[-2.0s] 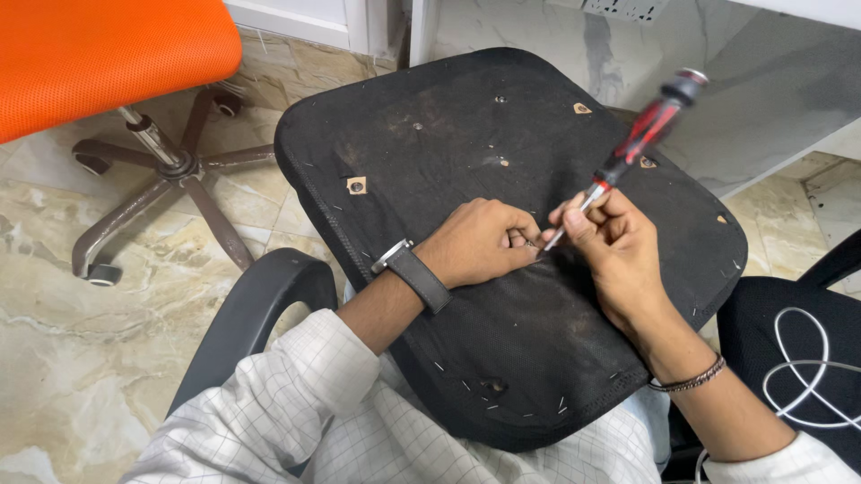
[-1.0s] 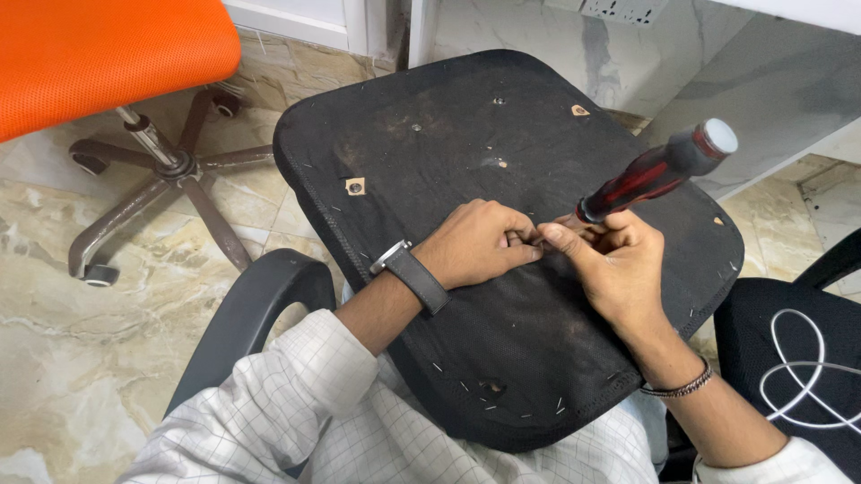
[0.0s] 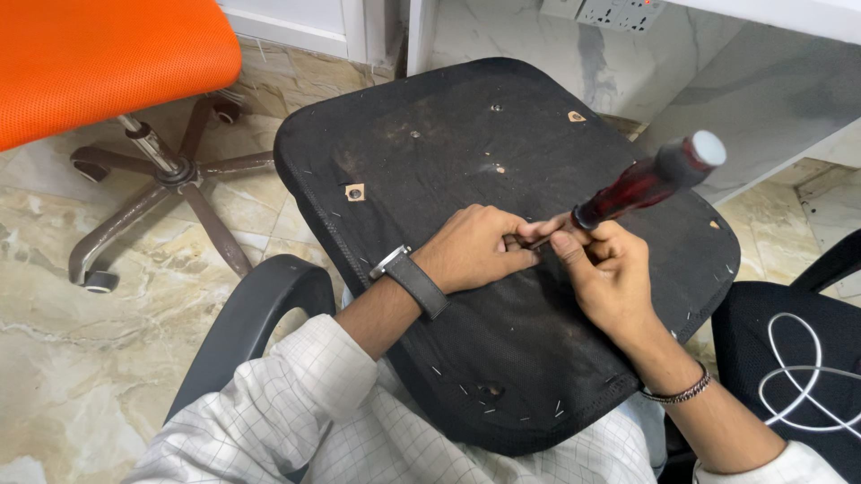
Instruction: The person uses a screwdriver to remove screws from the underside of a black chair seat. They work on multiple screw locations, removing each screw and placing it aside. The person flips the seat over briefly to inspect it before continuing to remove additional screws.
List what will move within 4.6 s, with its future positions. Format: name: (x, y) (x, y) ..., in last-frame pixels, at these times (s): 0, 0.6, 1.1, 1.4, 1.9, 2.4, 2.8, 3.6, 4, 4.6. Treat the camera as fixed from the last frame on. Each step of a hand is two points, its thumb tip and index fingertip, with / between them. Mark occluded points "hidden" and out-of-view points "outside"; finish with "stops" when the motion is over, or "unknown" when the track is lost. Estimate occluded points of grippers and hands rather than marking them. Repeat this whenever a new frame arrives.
red and black screwdriver: (623, 195) (633, 194) (581, 213) (592, 201) (632, 198) (621, 202) (628, 191) (621, 184) (621, 173) (639, 187)
right hand: (557, 232)/(548, 233) (557, 231)/(553, 229) (543, 245)/(546, 233) (542, 245)/(543, 235) (550, 235)/(565, 226) (548, 239)/(540, 232) (551, 232)/(550, 235) (553, 232)/(556, 224) (555, 229)/(544, 222) (563, 236)/(546, 229)

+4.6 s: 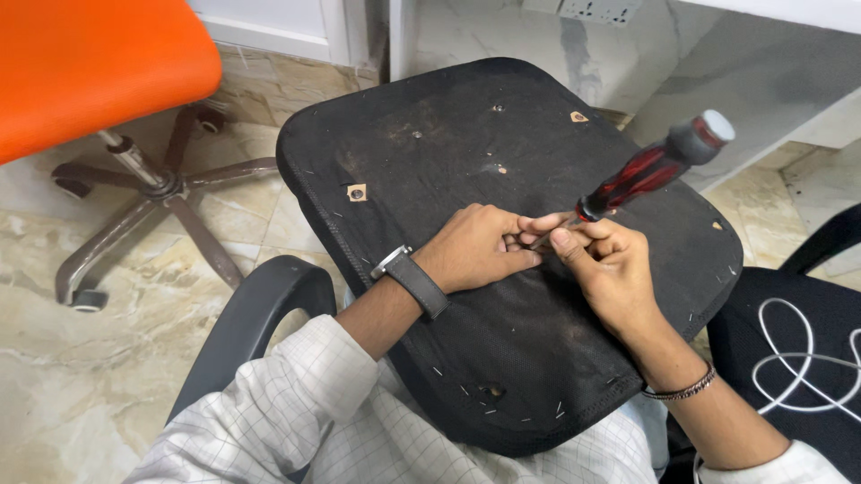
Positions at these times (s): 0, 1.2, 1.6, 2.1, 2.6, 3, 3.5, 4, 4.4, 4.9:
red and black screwdriver: (631, 181) (662, 225) (630, 239) (636, 218) (639, 203) (651, 223) (620, 201) (626, 160) (636, 166) (631, 176)
left hand: (538, 261)/(525, 255) (538, 266)/(541, 257) (544, 268)/(542, 258) (543, 268)/(537, 262) (545, 263)/(524, 261) (548, 269)/(535, 262) (542, 265)/(533, 263) (538, 260)/(521, 256) (533, 259)/(516, 260) (534, 259)/(524, 255)
right hand: (558, 233)/(541, 227) (578, 235)/(587, 231) (561, 253)/(568, 249) (565, 245)/(571, 233) (565, 245)/(554, 239) (561, 249)/(552, 248) (559, 244)/(554, 238) (559, 224)/(550, 220) (564, 223)/(549, 222) (558, 233)/(543, 229)

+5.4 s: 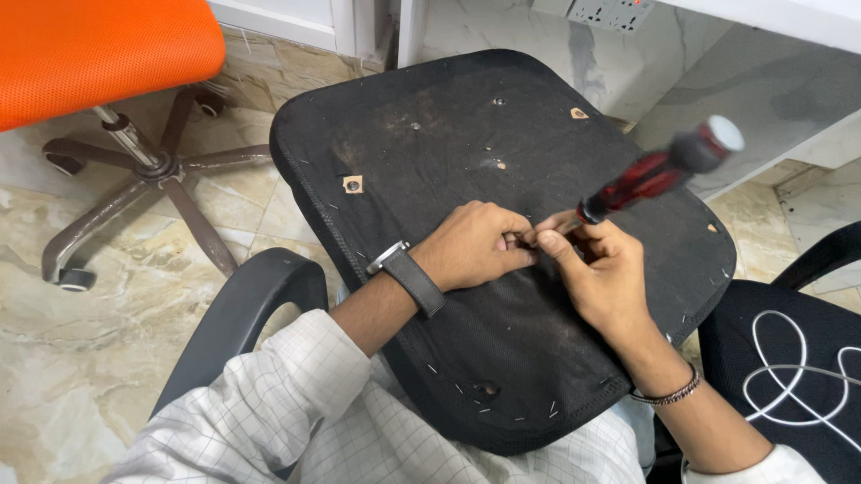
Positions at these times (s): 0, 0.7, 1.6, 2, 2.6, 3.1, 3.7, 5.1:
red and black screwdriver: (635, 184) (644, 206) (591, 194) (618, 180) (621, 185) (632, 169) (629, 199) (618, 196)
left hand: (530, 258)/(527, 249) (530, 255)/(514, 255) (534, 260)/(510, 257) (535, 260)/(505, 258) (537, 260)/(529, 251) (534, 257)/(518, 256) stops
right hand: (542, 236)/(542, 227) (544, 239)/(537, 231) (539, 240)/(541, 226) (545, 239)/(535, 231) (546, 234)/(545, 229) (558, 228)/(543, 227) (539, 240)/(533, 237) (540, 242)/(541, 230)

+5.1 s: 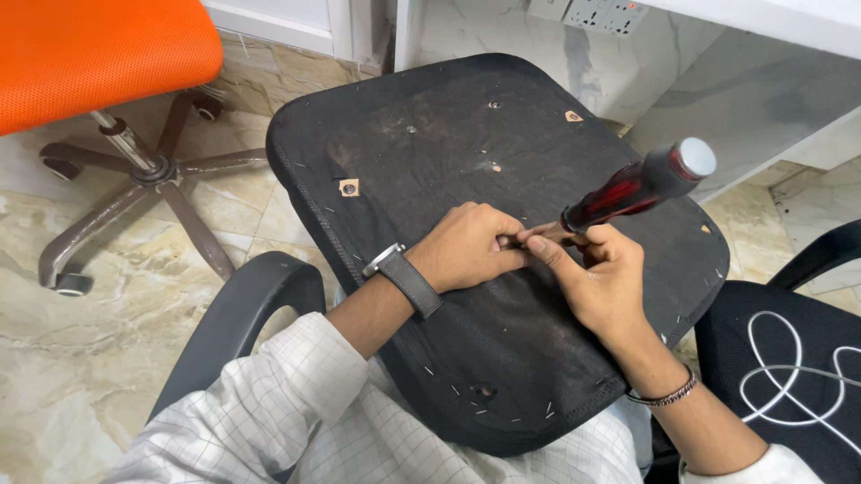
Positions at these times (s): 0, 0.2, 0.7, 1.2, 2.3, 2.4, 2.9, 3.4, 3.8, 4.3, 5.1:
red and black screwdriver: (615, 196) (608, 204) (616, 175) (580, 217) (634, 179) (635, 191) (623, 216) (614, 199) (632, 188) (647, 182) (614, 190)
right hand: (537, 243)/(539, 232) (534, 243)/(533, 232) (542, 234)/(533, 237) (533, 246)/(532, 237) (552, 229)/(535, 227) (544, 241)/(541, 223) (539, 243)/(529, 237) (540, 239)/(539, 233) (553, 235)/(544, 226) (555, 227)/(549, 215) (558, 233)/(558, 225)

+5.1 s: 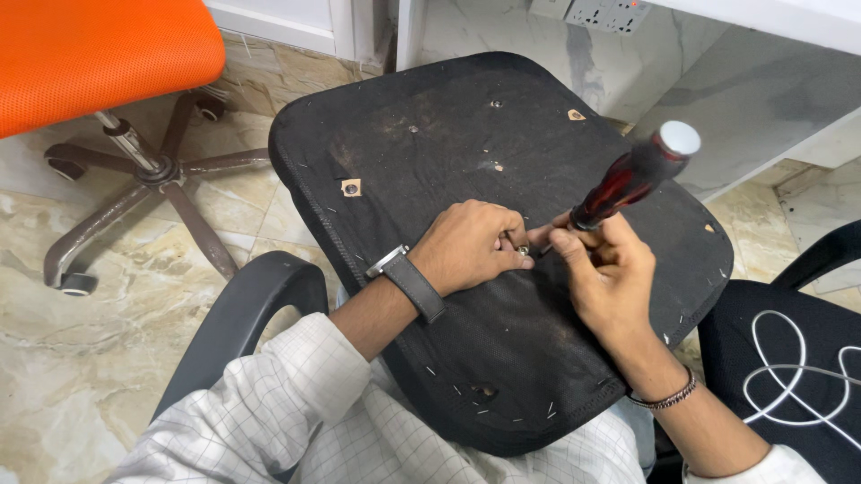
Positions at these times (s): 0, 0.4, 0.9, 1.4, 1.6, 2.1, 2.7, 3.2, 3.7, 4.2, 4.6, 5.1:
red and black screwdriver: (616, 190) (639, 214) (635, 210) (637, 203) (643, 188) (635, 183) (616, 190) (609, 205) (616, 177) (600, 188) (615, 174) (624, 186)
right hand: (559, 234)/(560, 225) (552, 235)/(555, 233) (551, 238)/(555, 231) (546, 237)/(539, 235) (553, 231)/(551, 231) (551, 227)/(554, 234) (547, 235)/(536, 226) (533, 244)/(528, 236) (543, 241)/(533, 232) (538, 239)/(543, 227) (543, 235)/(533, 229) (537, 237)/(546, 229)

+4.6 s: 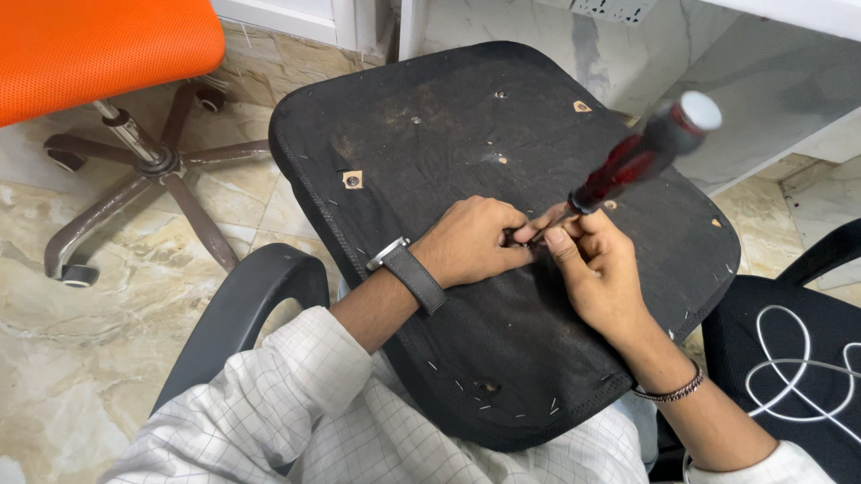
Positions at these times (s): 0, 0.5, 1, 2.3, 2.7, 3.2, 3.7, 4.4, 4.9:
red and black screwdriver: (623, 168) (632, 180) (639, 187) (630, 161) (627, 170) (634, 169) (648, 165) (653, 161) (668, 155)
left hand: (534, 256)/(507, 252) (535, 256)/(516, 250) (535, 257)/(517, 251) (528, 256)/(514, 249) (530, 256)/(514, 244) (532, 259)/(517, 249) (533, 260)/(518, 249) (532, 254)/(528, 240) (535, 253)/(518, 248)
right hand: (548, 230)/(538, 224) (542, 232)/(552, 224) (548, 232)/(546, 232) (553, 227)/(542, 215) (550, 224)/(560, 221) (548, 228)/(556, 226) (553, 226)/(548, 221) (566, 222)/(557, 217) (578, 214)/(578, 215)

